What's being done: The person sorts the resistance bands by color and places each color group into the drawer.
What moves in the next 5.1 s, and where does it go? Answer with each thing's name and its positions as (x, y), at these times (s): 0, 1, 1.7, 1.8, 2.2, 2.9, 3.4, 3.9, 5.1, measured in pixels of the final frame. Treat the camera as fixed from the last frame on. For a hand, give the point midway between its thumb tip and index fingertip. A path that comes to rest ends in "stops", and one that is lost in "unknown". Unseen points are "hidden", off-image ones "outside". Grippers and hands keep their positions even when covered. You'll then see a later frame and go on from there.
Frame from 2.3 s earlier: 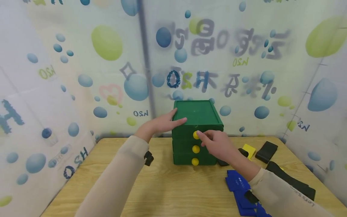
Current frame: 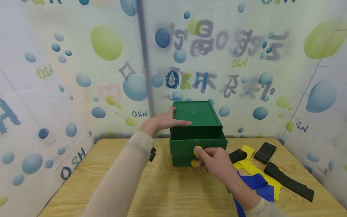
blue resistance band with white logo: (253, 181) (253, 181) (253, 181) (253, 181) (253, 181) (253, 181) (253, 181) (253, 181) (245, 185)
right hand: (193, 154) (196, 158) (212, 161) (220, 161) (244, 165) (256, 177) (259, 177) unknown

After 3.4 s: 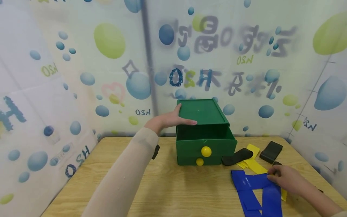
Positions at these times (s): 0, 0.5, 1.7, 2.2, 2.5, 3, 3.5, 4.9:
blue resistance band with white logo: (253, 181) (253, 181) (255, 182) (258, 180) (259, 177) (262, 160) (256, 122) (199, 132)

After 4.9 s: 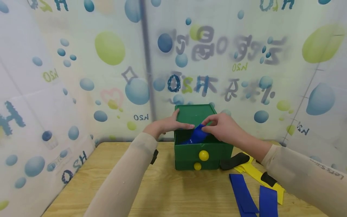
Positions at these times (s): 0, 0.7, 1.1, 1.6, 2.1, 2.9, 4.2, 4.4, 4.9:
blue resistance band with white logo: (197, 136) (206, 140) stops
blue resistance band: (268, 202) (268, 202) (268, 202) (268, 202) (268, 202) (268, 202) (268, 201) (267, 200) (264, 192)
right hand: (198, 129) (206, 133) (215, 124) (245, 126) (261, 159) (266, 186) (266, 189) (265, 187) (263, 175)

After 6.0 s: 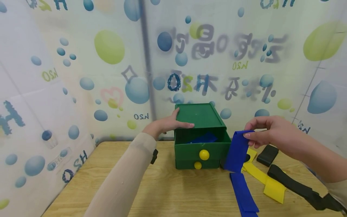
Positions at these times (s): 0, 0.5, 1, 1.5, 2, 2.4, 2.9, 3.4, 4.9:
blue resistance band: (237, 151) (227, 141) (215, 135) (206, 135) (201, 137) (198, 138) (192, 137) stops
right hand: (242, 134) (226, 122) (211, 120) (204, 130) (199, 134) (199, 134) (200, 134) (202, 132) (235, 165)

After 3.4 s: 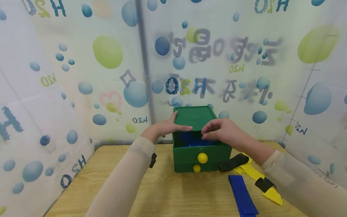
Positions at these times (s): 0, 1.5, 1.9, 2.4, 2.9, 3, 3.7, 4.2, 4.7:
right hand: (200, 135) (234, 167) (235, 175) (236, 180) (235, 180) (235, 180) (235, 182) (235, 183) (235, 179)

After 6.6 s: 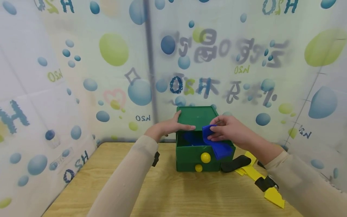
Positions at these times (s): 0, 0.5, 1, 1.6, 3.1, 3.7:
blue resistance band: (217, 144) (205, 137) (205, 138) (202, 139) stops
right hand: (207, 127) (206, 131) (205, 134) (206, 133) (201, 156) (200, 152)

